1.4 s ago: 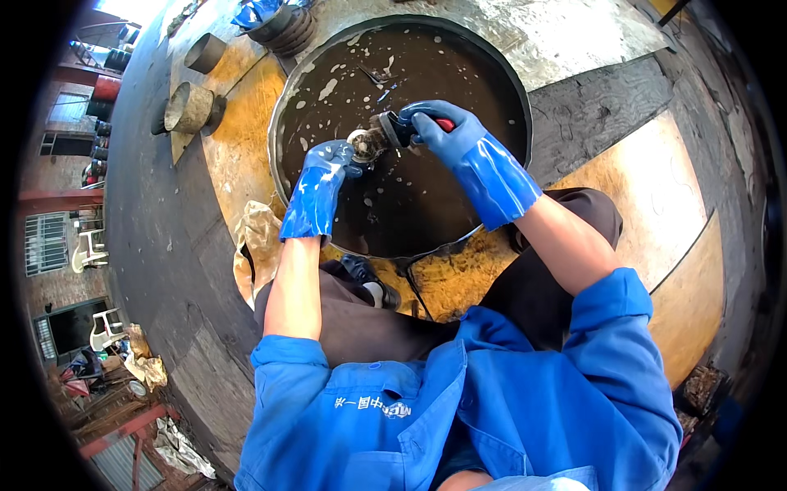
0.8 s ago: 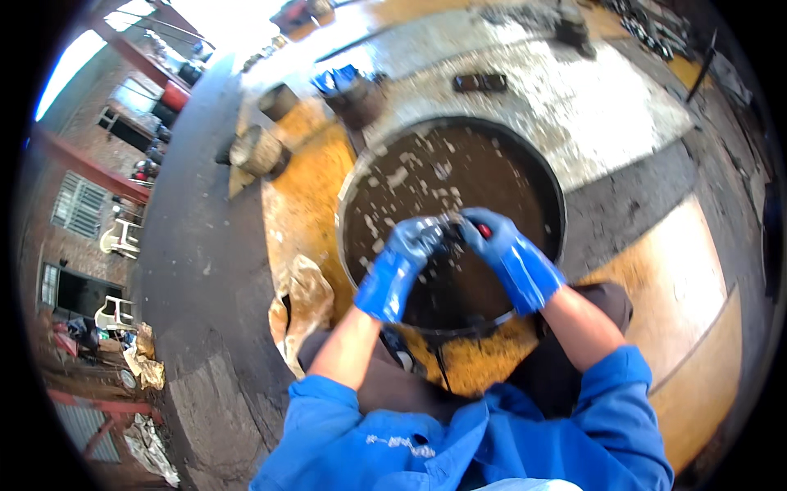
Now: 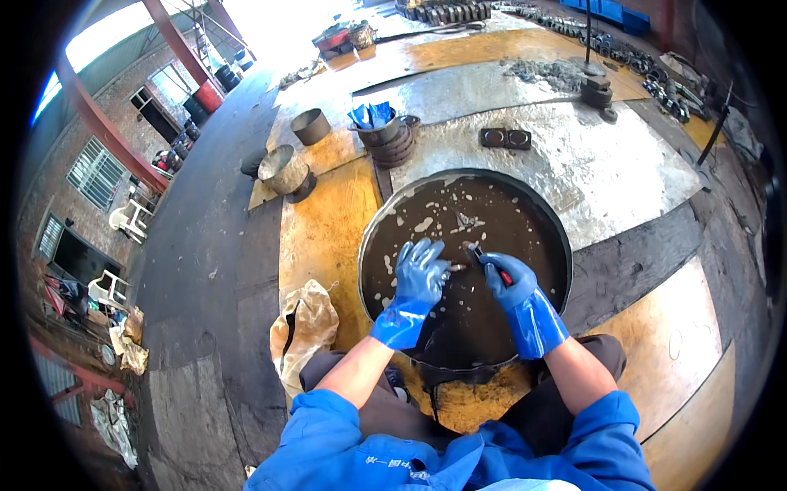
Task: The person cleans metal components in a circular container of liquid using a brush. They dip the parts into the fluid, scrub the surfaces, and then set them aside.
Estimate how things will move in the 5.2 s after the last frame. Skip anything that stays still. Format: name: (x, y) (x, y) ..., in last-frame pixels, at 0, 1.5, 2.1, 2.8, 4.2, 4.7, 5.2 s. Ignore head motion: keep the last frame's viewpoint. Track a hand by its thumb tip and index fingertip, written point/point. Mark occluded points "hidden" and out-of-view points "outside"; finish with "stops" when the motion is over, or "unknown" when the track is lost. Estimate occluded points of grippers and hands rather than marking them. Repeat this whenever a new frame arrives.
red-handled paintbrush: (484, 260) (474, 276) (474, 279) (473, 292) (471, 290) (473, 289) (453, 296)
small round metal part: (451, 266) (351, 267) (259, 309) hidden hidden hidden hidden
square metal flange with circular collar: hidden hidden hidden hidden (456, 216) (441, 213) (427, 211)
left hand: (443, 271)/(446, 266) (342, 267)/(345, 271) (242, 305)/(240, 309) (416, 253)/(405, 230) (456, 213)/(445, 198) (468, 215)/(450, 208) (418, 194)/(424, 190)
right hand: (491, 267)/(487, 259) (486, 279)/(480, 271) (489, 284)/(484, 276) (472, 307)/(470, 300) (464, 324)/(458, 319) stops

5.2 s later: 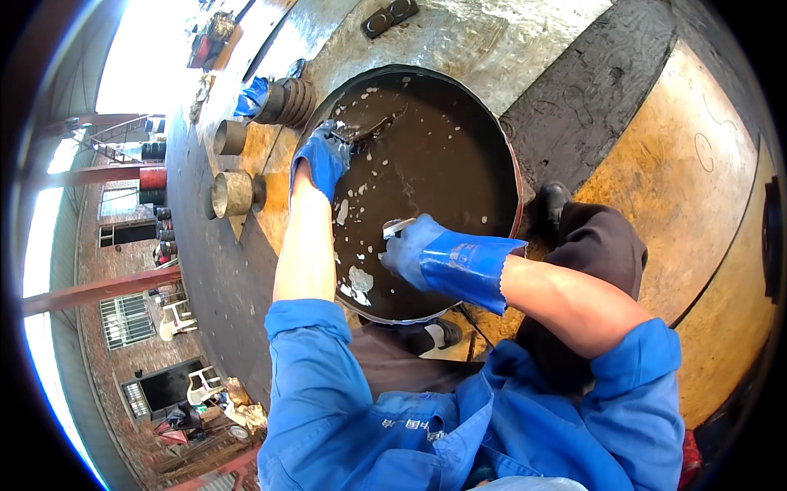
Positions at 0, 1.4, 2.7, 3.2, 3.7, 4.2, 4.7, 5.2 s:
red-handled paintbrush: (398, 228) (413, 216) (433, 161) (401, 173) (412, 180) (394, 188) (414, 179) (426, 197)
square metal flange with circular collar: (369, 131) (382, 143) (403, 183) (405, 184) (413, 178) (424, 167) (428, 169) (430, 169)
left hand: (348, 123)/(352, 114) (359, 153)/(365, 160) (408, 212)/(406, 204) (414, 222)/(395, 204) (412, 206)/(411, 202) (420, 194)/(418, 191) (431, 198)/(431, 190) (435, 195)/(433, 190)
right hand: (421, 252)/(417, 247) (421, 238)/(419, 231) (451, 134)/(441, 136) (399, 163)/(399, 161) (397, 166)/(407, 162) (386, 162)/(389, 174) (402, 169)/(408, 167) (432, 194)/(427, 191)

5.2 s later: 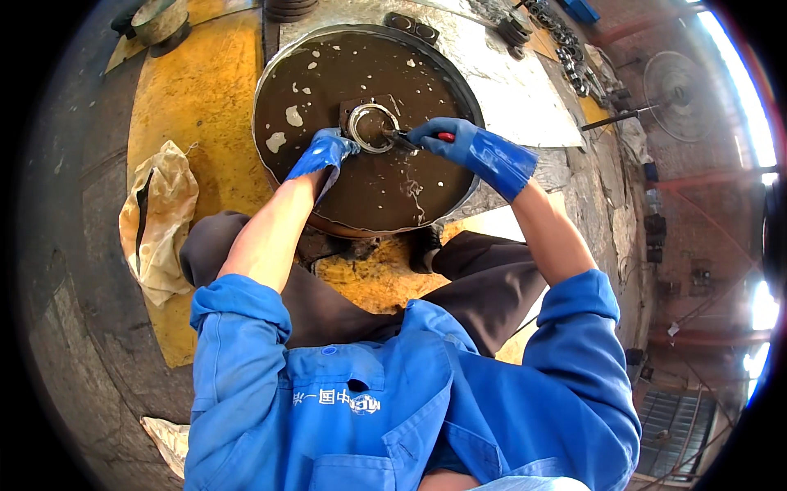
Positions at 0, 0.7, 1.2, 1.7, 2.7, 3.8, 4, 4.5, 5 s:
red-handled paintbrush: (412, 140) (383, 112) (373, 124) (394, 126) (414, 121) (379, 117) (356, 125) (419, 135) (394, 107)
left hand: (357, 149)/(355, 146) (350, 149)/(350, 139) (352, 148)/(350, 141) (352, 149)/(350, 142) (351, 148)/(341, 139) (350, 154)/(356, 144) stops
right hand: (425, 141)/(415, 136) (396, 103)/(389, 104) (379, 106)/(375, 111) (393, 110)/(391, 111) (430, 105)/(424, 106) (387, 105)/(380, 111) (376, 116)/(366, 117) (432, 123)/(423, 127) (400, 92)/(396, 95)

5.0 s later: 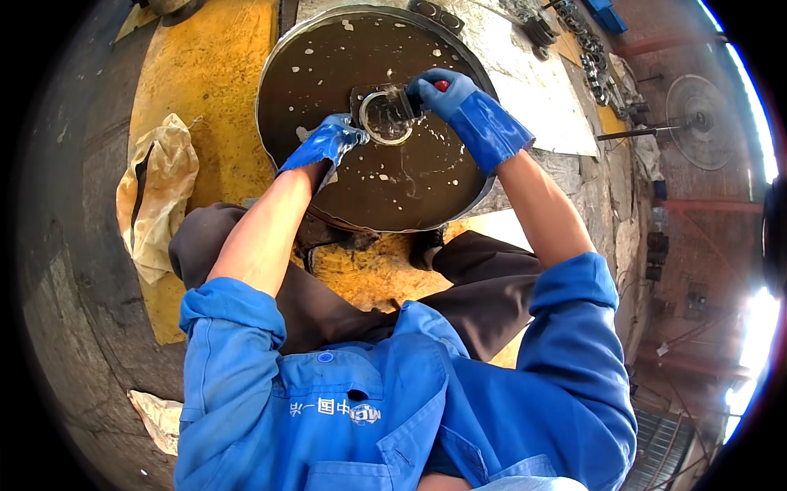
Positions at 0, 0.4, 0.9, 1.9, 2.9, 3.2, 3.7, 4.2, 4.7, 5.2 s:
red-handled paintbrush: (412, 99) (382, 117) (419, 113) (386, 120) (426, 114) (411, 125) (393, 120) (434, 124) (456, 110) (480, 108)
square metal flange with circular collar: (385, 118) (383, 120) (389, 118) (376, 115) (374, 123) (384, 131) (372, 121) (390, 120) (365, 115) (403, 75)
left hand: (366, 139)/(367, 131) (367, 136)/(362, 132) (368, 139)/(361, 130) (365, 137)/(362, 127) (349, 142)/(346, 129) (363, 144)/(365, 135) (365, 143)/(369, 131) (363, 129)/(364, 135) (346, 129)/(353, 120) (400, 72)/(378, 61)
right hand: (419, 85)/(416, 87) (386, 99)/(383, 104) (420, 95)/(418, 98) (383, 112)/(382, 110) (424, 106)/(422, 107) (410, 126)/(411, 124) (399, 115)/(394, 116) (425, 135)/(424, 132) (467, 107)/(463, 104) (490, 101)/(484, 99)

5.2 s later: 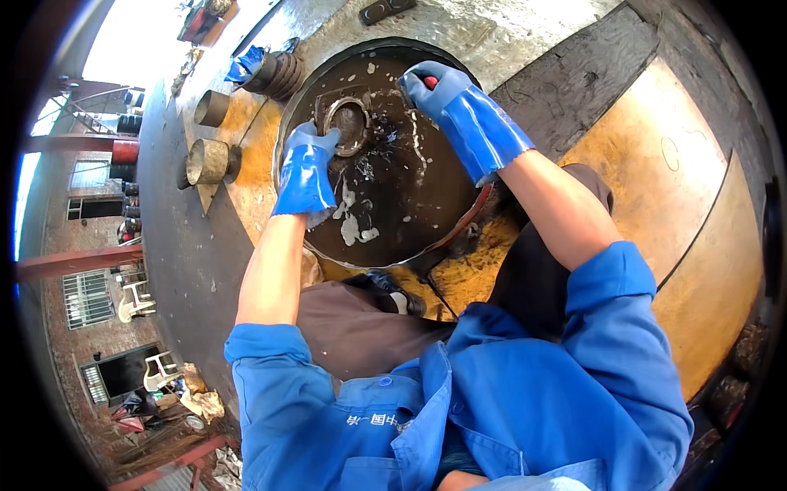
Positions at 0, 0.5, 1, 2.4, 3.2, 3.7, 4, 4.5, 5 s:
red-handled paintbrush: (411, 91) (412, 88) (401, 131) (384, 170) (339, 151) (376, 153) (338, 154) (396, 141) (388, 123)
square metal flange with circular collar: (346, 125) (382, 143) (371, 168) (374, 161) (379, 162) (377, 154) stops
left hand: (336, 130)/(323, 135) (356, 155)/(355, 141) (352, 184)/(339, 150) (360, 182)/(337, 160) (360, 177)/(340, 158) (366, 181)/(339, 157) (362, 177)/(339, 158) (362, 181)/(337, 158) (363, 184)/(337, 158)
right hand: (407, 79)/(409, 77) (408, 76)/(411, 74) (392, 110)/(396, 109) (386, 144)/(385, 150) (319, 136)/(326, 131) (364, 135)/(368, 140) (332, 127)/(332, 135) (388, 113)/(389, 122) (398, 87)/(393, 96)

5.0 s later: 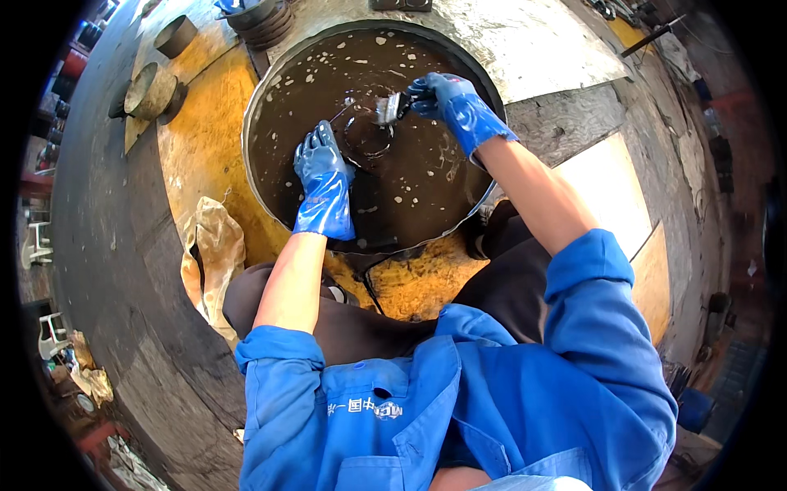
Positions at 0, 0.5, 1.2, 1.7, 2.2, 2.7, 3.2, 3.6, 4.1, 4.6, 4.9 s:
red-handled paintbrush: (398, 106) (437, 123) (456, 89) (405, 90) (393, 110) (397, 132) (382, 101) (377, 101) (374, 102) (408, 88) (410, 108)
square metal flange with circular collar: (364, 135) (366, 136) (382, 87) (329, 122) (343, 121) (351, 117) (335, 120) (342, 120) (349, 117) (368, 110) (367, 111)
left hand: (341, 160)/(323, 123) (337, 149)/(361, 119) (367, 88)/(369, 71) (314, 119)/(315, 120) (331, 120)/(328, 112) (343, 114)/(336, 107) (316, 111)/(316, 110) (320, 103)/(316, 104) (328, 102)/(322, 100) (369, 108)/(359, 90) (369, 108)/(361, 91)
right hand: (426, 77)/(415, 82) (452, 96)/(442, 106) (478, 64)/(468, 73) (430, 69)/(414, 74) (408, 97)/(399, 100) (410, 141)/(400, 134) (402, 98)/(389, 97) (395, 105)/(383, 99) (405, 92)/(390, 89) (431, 83)/(421, 80) (430, 101)/(419, 100)

